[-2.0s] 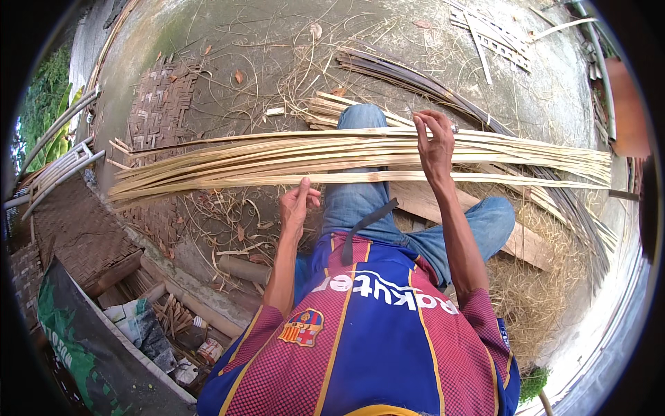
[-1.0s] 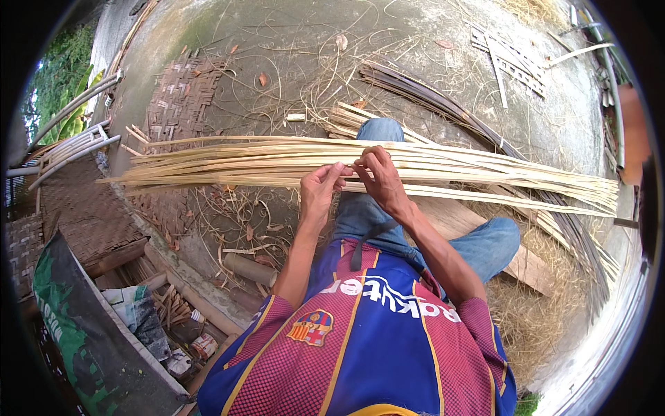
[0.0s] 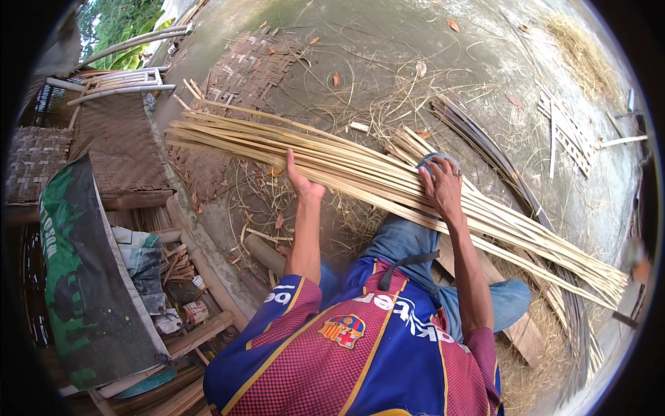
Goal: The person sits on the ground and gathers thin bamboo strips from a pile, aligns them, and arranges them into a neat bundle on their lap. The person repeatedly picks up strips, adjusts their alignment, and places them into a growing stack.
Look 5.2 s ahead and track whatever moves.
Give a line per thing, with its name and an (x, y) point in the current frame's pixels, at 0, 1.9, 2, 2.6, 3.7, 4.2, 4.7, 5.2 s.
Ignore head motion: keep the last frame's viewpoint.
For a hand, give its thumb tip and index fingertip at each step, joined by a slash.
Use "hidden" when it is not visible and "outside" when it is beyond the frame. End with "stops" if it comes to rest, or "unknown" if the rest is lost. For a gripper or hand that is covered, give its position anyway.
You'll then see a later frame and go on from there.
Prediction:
bundle of long pale bamboo strips: (382, 180) (491, 231) (493, 233) (455, 216) (379, 189) (379, 197) (380, 196) (385, 195)
thin flexible bamboo tie strip: hidden hidden hidden hidden hidden (306, 226) (265, 227) (182, 183)
left hand: (287, 149)/(303, 139) (284, 141)/(290, 142) (290, 142)/(296, 143) (307, 153)/(309, 156) (330, 179)/(343, 168) (305, 226)/(305, 232) (267, 217)/(272, 222) (195, 181)/(194, 181)
right hand: (423, 170)/(429, 165) (519, 226)/(515, 221) (517, 227)/(512, 223) (525, 234)/(515, 223) (431, 225)/(449, 194) (433, 230)/(451, 199) (438, 223)/(452, 194) (443, 206)/(446, 191)

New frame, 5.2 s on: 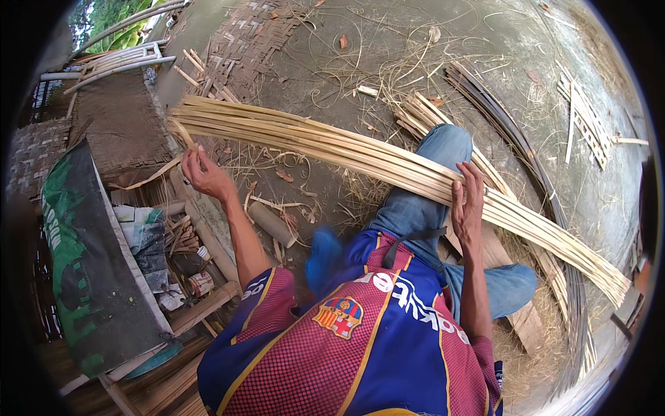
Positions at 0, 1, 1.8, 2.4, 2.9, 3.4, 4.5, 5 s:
bundle of long pale bamboo strips: (395, 166) (451, 188) (452, 190) (443, 188) (420, 189) (417, 195) (420, 190) (423, 188)
thin flexible bamboo tie strip: (179, 158) (495, 223) (433, 212) (409, 202) (408, 168) (413, 190) (406, 174) (413, 170)
left hand: (192, 154)/(191, 154) (448, 170)/(444, 136) (397, 191)/(401, 172) (396, 192)/(393, 173) (397, 201)/(408, 176) (394, 204)/(394, 187) (405, 195)/(410, 175) (415, 186)/(406, 176)
right hand: (456, 182)/(460, 166) (499, 223)/(486, 211) (435, 202)/(425, 208) (412, 231)/(416, 233) (416, 192)/(403, 182) (433, 191)/(433, 186) (416, 159)/(419, 166) (443, 178)/(444, 176)

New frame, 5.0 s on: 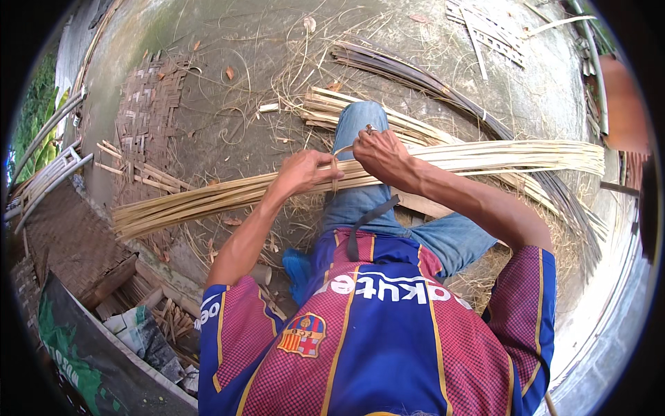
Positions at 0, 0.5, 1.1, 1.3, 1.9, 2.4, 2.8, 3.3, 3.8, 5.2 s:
thin flexible bamboo tie strip: (336, 162) (336, 163) (336, 170) (337, 165) (341, 174) (337, 175) (336, 175) (338, 172) (339, 175) (335, 171)
left hand: (344, 176)/(332, 170) (345, 172)/(335, 166) (344, 173)/(333, 167) (345, 172)/(334, 166) (323, 199)/(304, 178) (324, 199)/(300, 181) (321, 198)/(305, 175) (336, 167)/(340, 161) (336, 165)/(343, 161) (330, 187)/(318, 166)
right hand: (367, 155)/(367, 153) (339, 130)/(349, 135) (325, 149)/(336, 153) (334, 132)/(340, 138) (370, 190)/(372, 192) (314, 155)/(326, 162) (354, 157)/(368, 165) (352, 173)/(352, 190) (366, 180)/(344, 178) (355, 178)/(348, 171)

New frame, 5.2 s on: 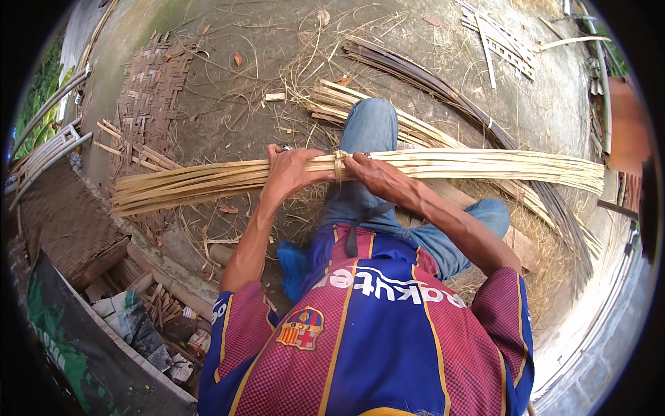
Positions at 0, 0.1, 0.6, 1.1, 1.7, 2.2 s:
bundle of long pale bamboo strips: (351, 166) (353, 166) (350, 167) (349, 170) (354, 168) (364, 162)
left hand: (334, 180)/(322, 158) (333, 179)/(323, 159) (332, 173)/(322, 158) (331, 172)/(324, 159) (326, 173)/(322, 166) (325, 168)/(323, 163)
right hand: (359, 174)/(353, 166) (356, 172)/(351, 164) (357, 164)/(342, 147) (347, 168)/(337, 157) (345, 168)/(351, 157) (338, 158)/(336, 148)

